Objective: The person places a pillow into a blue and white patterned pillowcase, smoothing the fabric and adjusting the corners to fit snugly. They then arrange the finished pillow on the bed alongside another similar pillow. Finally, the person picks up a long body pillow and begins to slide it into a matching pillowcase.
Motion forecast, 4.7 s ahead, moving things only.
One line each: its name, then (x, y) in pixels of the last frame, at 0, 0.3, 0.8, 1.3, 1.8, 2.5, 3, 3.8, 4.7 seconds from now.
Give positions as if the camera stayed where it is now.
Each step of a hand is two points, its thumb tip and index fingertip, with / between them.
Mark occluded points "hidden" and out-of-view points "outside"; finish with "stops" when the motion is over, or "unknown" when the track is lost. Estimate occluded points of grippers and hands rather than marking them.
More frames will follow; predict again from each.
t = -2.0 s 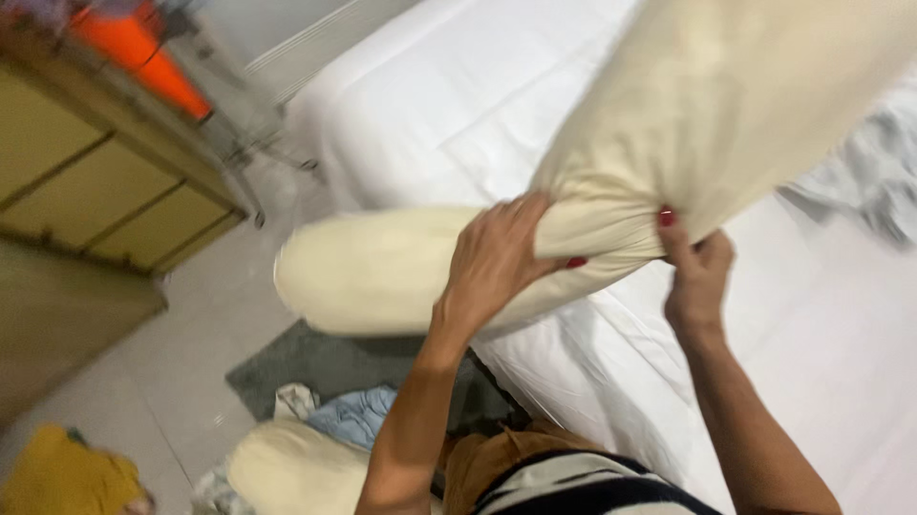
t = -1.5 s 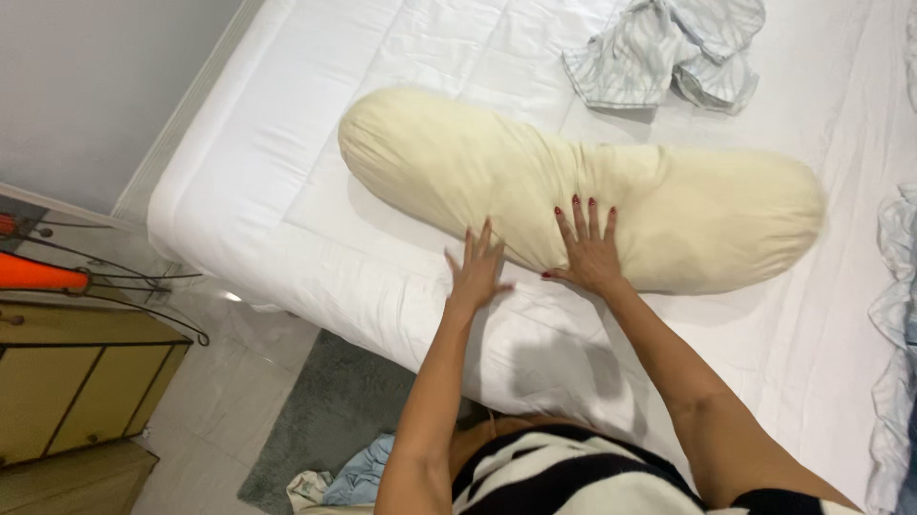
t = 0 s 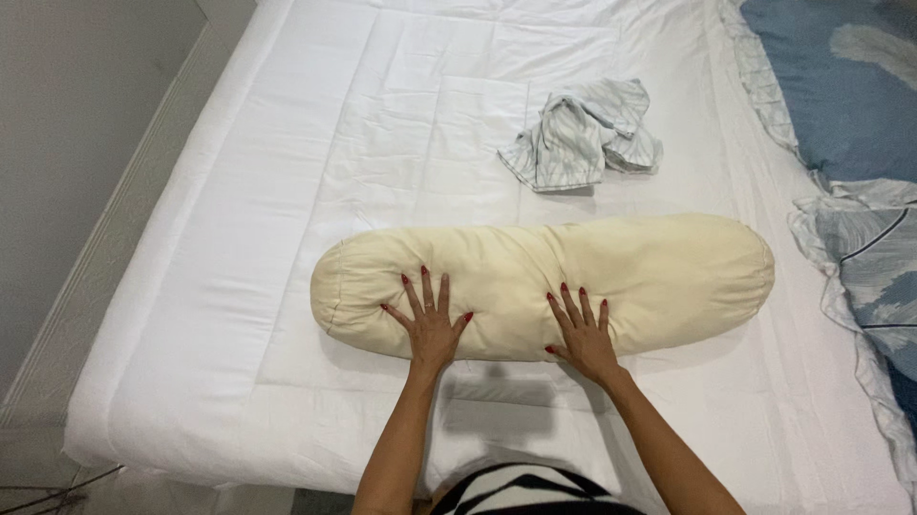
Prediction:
long cream bolster pillow: (542, 289) (549, 286) (552, 281) (568, 292) stops
pale blue and white patterned pillowcase: (559, 147) (559, 147) (559, 147) (559, 195) (506, 247) (483, 337) (389, 269) (198, 281) (196, 261)
left hand: (474, 314)/(443, 273) (476, 314)/(446, 272) (482, 315)/(450, 275) (481, 334)/(466, 305) (463, 333)/(459, 307) (461, 372)/(452, 334) (284, 234)/(274, 221) (315, 249)/(312, 225) (286, 251)/(275, 226)
right hand: (546, 351)/(551, 296) (548, 353)/(553, 292) (602, 226)/(613, 207) (493, 237)/(487, 238) (499, 356)/(486, 347) (459, 415)/(481, 389) (427, 243)/(439, 255) (396, 311)/(402, 323) (313, 281)/(298, 251)

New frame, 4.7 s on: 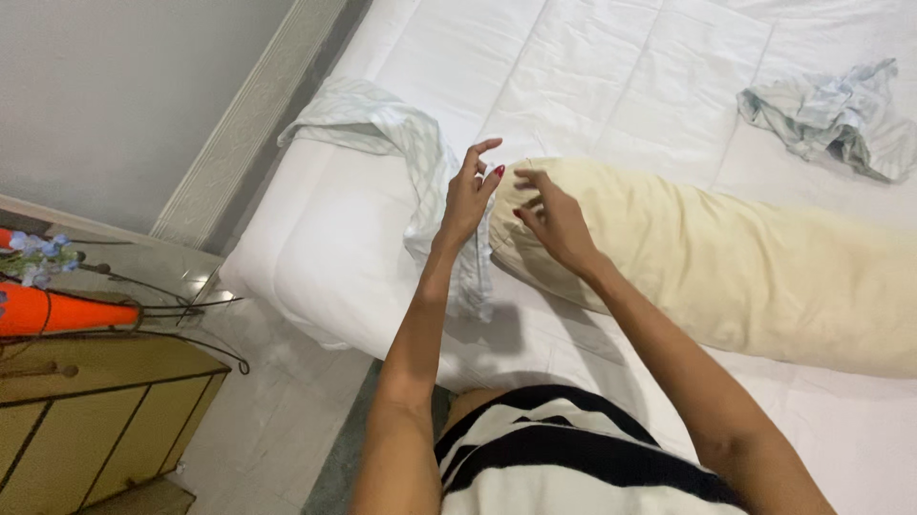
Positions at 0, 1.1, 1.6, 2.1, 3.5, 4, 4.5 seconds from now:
long cream bolster pillow: (738, 279) (738, 279) (738, 279) (655, 323) (629, 351) (648, 343) (665, 372)
pale blue and white patterned pillowcase: (418, 157) (414, 180) (405, 187) (402, 186) (384, 267) (414, 190) (546, 241)
left hand: (498, 176)/(495, 146) (414, 226)/(409, 219) (460, 277)/(462, 267) (468, 316)/(468, 300) (392, 372)/(389, 356) (458, 176)/(440, 153) (421, 279)/(410, 264)
right hand: (518, 217)/(516, 181) (505, 164)/(495, 159) (540, 197)/(537, 192) (549, 238)/(536, 228) (530, 318)/(522, 256) (548, 335)/(544, 284) (705, 420)/(727, 332)

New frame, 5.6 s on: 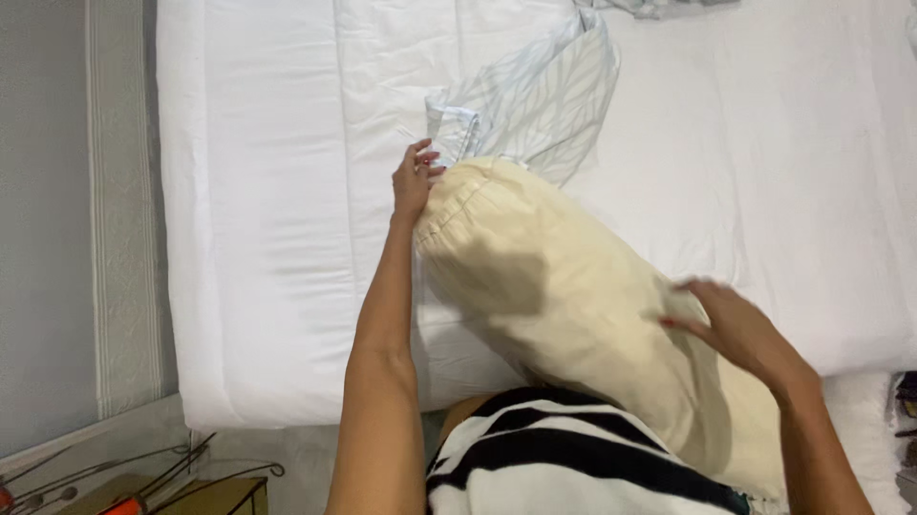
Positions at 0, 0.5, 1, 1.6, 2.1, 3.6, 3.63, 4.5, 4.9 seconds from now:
long cream bolster pillow: (616, 322) (419, 225) stops
pale blue and white patterned pillowcase: (542, 103) (547, 120) (492, 111) (421, 129) (383, 52) (369, 84) (369, 85) (355, 101) (354, 103)
left hand: (427, 166)/(431, 146) (438, 164)/(427, 122) (309, 95)/(287, 79) (373, 239)/(355, 223) (377, 173)/(373, 178) (387, 187)/(377, 187) (387, 186)/(377, 187) (399, 199)/(396, 198) (401, 209)/(394, 202)
right hand: (665, 321)/(680, 294) (469, 171)/(469, 164) (428, 191)/(439, 176) (492, 156)/(523, 111) outside (402, 184)/(392, 161) (400, 181)/(393, 161) (437, 147)/(437, 138) (424, 147)/(431, 152)

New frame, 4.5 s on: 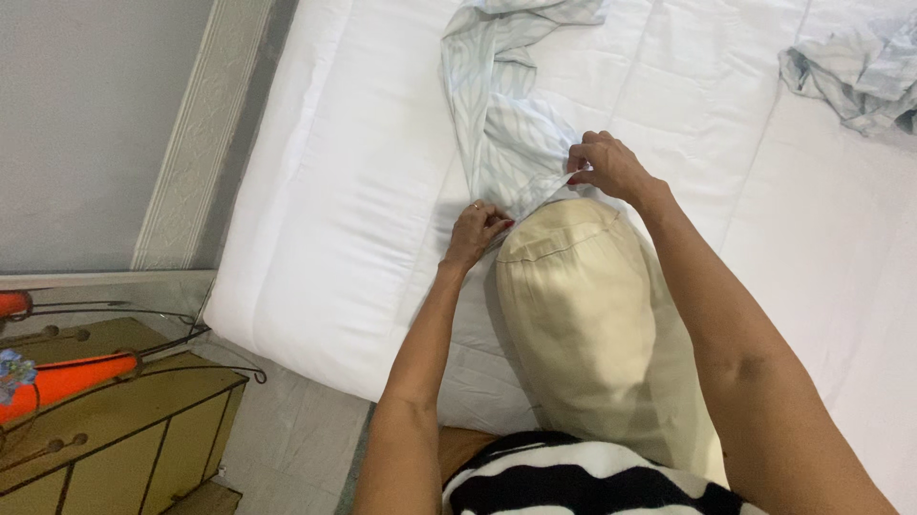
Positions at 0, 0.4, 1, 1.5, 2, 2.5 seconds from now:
pale blue and white patterned pillowcase: (494, 100) (493, 103) (506, 81) (497, 86) (478, 110) (477, 119)
left hand: (511, 223)/(507, 220) (509, 235)/(504, 225) (503, 198)/(501, 204) (541, 207)/(544, 181) (473, 271)/(481, 262) (488, 237)/(483, 231)
right hand: (572, 183)/(575, 173) (558, 180)/(563, 186) (555, 167)/(562, 156) (544, 161)/(548, 167) (547, 187)/(546, 185) (579, 220)/(571, 221)

